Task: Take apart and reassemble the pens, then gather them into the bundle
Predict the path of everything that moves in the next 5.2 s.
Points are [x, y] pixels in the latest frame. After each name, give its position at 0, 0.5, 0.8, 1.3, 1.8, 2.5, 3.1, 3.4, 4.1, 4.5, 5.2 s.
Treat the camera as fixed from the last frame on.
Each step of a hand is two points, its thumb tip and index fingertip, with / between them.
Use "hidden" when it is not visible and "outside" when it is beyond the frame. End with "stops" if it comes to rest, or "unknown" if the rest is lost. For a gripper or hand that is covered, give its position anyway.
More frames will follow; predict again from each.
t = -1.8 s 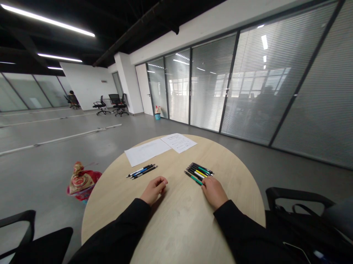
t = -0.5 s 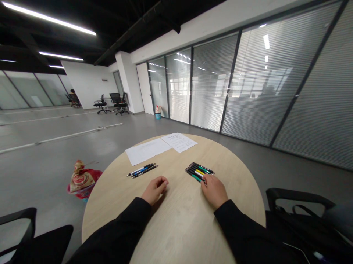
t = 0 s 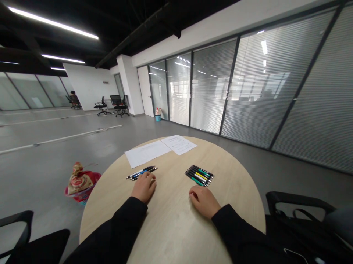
black pen: [145, 174] [148, 175] [153, 177] [157, 175] [172, 190] [178, 188] [179, 187] stops
left hand: [155, 181]/[155, 180] [147, 179]/[147, 175] [148, 180]/[149, 179] [158, 178]/[159, 179] [180, 192]/[177, 192] [171, 187]/[168, 187] [169, 189]/[166, 189] stops
right hand: [193, 194]/[191, 197] [192, 194]/[190, 198] [193, 195]/[191, 198] [191, 194]/[189, 197] [184, 194]/[182, 196] [190, 188]/[187, 190] [193, 186]/[189, 187] [193, 186]/[189, 186] [194, 184]/[190, 182] stops

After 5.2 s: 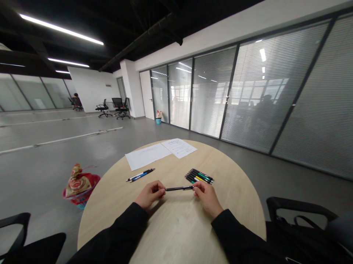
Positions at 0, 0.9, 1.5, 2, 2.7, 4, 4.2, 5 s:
right hand: [193, 187]/[192, 187] [194, 187]/[193, 188] [194, 186]/[195, 190] [195, 186]/[195, 191] [195, 186]/[195, 191] [195, 185]/[196, 192] stops

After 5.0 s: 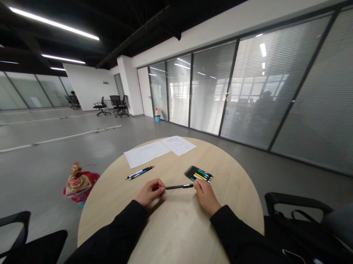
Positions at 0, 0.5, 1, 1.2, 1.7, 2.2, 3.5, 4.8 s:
right hand: [195, 181]/[196, 190] [194, 181]/[197, 191] [194, 181]/[199, 191] [194, 181]/[199, 191] [194, 180]/[198, 191] [194, 179]/[197, 192] [188, 192]/[186, 197] [188, 192]/[187, 198]

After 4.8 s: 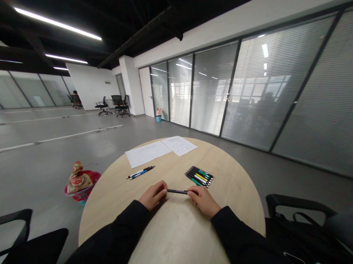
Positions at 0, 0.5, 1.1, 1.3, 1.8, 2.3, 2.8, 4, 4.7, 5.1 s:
black pen: [180, 192] [180, 192] [180, 191] [179, 191] [181, 191] [182, 190] [183, 192] [183, 191] [183, 188] [184, 186]
left hand: [169, 190]/[166, 193] [168, 191]/[164, 196] [168, 186]/[161, 199] [168, 186]/[165, 198] [170, 189]/[165, 193] [171, 191]/[169, 190] [171, 188]/[170, 189] [170, 185]/[167, 195] [167, 184]/[164, 184] [165, 187]/[165, 186]
right hand: [188, 192]/[187, 198] [188, 192]/[186, 197] [188, 193]/[185, 194] [188, 192]/[185, 193] [190, 190]/[186, 191] [190, 190]/[187, 191] [191, 194]/[187, 194] [192, 193]/[188, 193] [192, 192]/[187, 190] [193, 190]/[188, 188]

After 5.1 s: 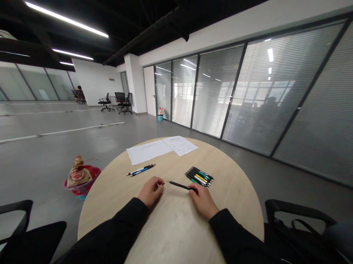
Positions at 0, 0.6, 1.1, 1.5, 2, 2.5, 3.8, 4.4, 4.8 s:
thin pen refill: hidden hidden hidden [169, 181] [165, 179] [168, 182] [177, 194] stops
left hand: [164, 186]/[164, 185] [162, 192]/[165, 189] [165, 185]/[165, 187] [160, 178]/[158, 182] [158, 178]/[157, 181] [161, 180]/[160, 184] [158, 186]/[158, 189] stops
right hand: [191, 191]/[187, 189] [191, 191]/[187, 191] [191, 192]/[186, 191] [194, 188]/[189, 185] [195, 190]/[190, 188] [194, 198]/[187, 194] [188, 198]/[188, 201] stops

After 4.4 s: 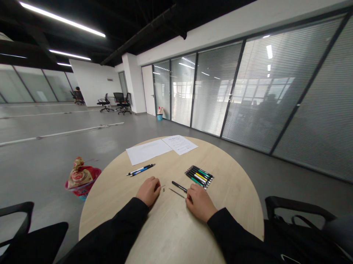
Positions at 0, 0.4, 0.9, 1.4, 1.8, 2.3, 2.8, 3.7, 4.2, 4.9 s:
black pen: [183, 188] [183, 188] [183, 188] [183, 188] [183, 188] [183, 188] [184, 188] [187, 179] [189, 176] [188, 179]
thin pen refill: [177, 193] [177, 193] [177, 193] [177, 193] [177, 193] [177, 193] [177, 194] [169, 179] [167, 176] [166, 177]
left hand: [159, 187]/[159, 189] [159, 188]/[159, 190] [159, 187]/[159, 190] [160, 185]/[160, 188] [163, 187]/[165, 187] [170, 190]/[173, 190] [170, 191]/[170, 193] [162, 184]/[164, 186] [160, 181]/[163, 180] [158, 180]/[162, 180]
right hand: [189, 198]/[189, 201] [188, 198]/[189, 200] [188, 198]/[189, 200] [191, 194]/[189, 195] [193, 190]/[189, 191] [192, 193]/[190, 193] [193, 192]/[191, 192] [195, 184]/[193, 183] stops

